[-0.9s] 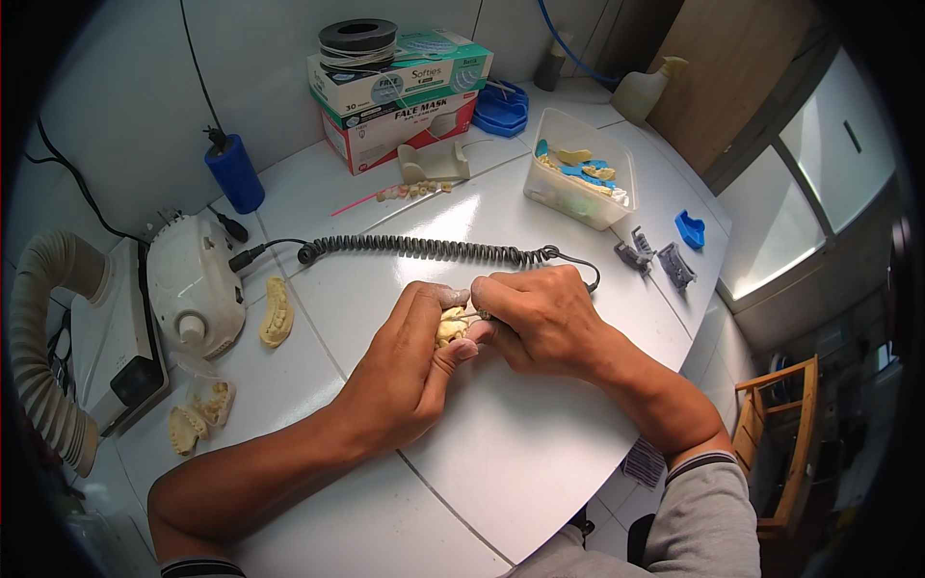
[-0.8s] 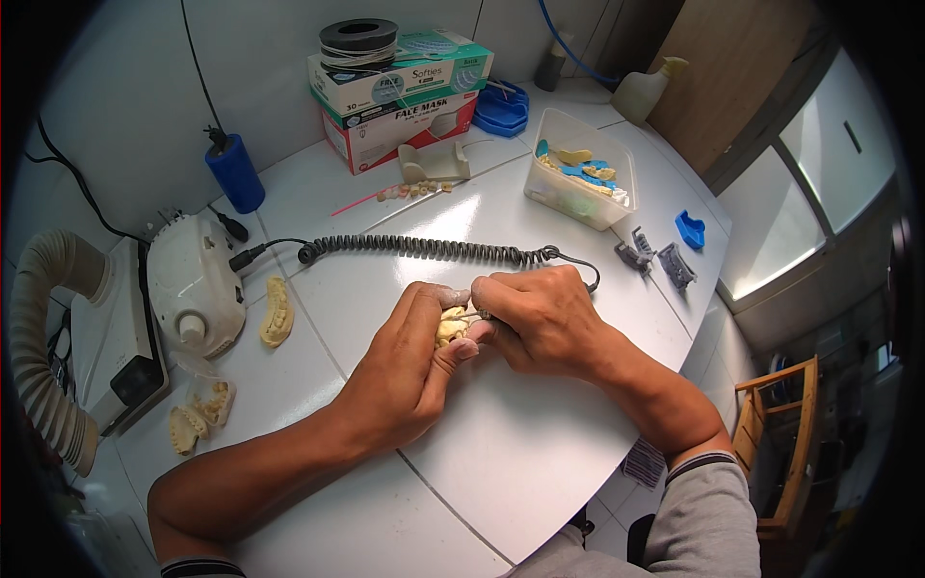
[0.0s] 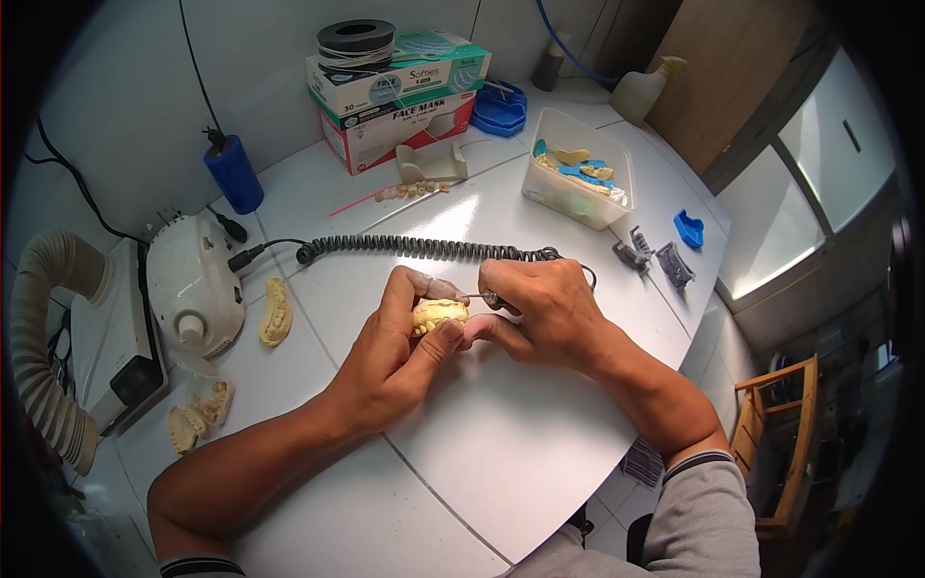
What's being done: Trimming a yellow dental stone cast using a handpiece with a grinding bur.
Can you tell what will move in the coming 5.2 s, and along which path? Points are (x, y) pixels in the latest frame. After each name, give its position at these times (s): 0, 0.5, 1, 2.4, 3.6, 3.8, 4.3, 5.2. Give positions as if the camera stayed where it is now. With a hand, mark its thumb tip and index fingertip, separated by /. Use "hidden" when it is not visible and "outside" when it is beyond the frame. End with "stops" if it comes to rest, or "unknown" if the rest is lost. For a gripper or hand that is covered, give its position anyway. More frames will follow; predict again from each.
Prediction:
dental handpiece with coiled cord: (496, 298) (494, 303) (489, 305) (483, 313) stops
left hand: (454, 324)/(453, 300) (464, 325)/(464, 306) (471, 326)/(474, 309) (474, 333)/(464, 326) (476, 334)/(458, 332) stops

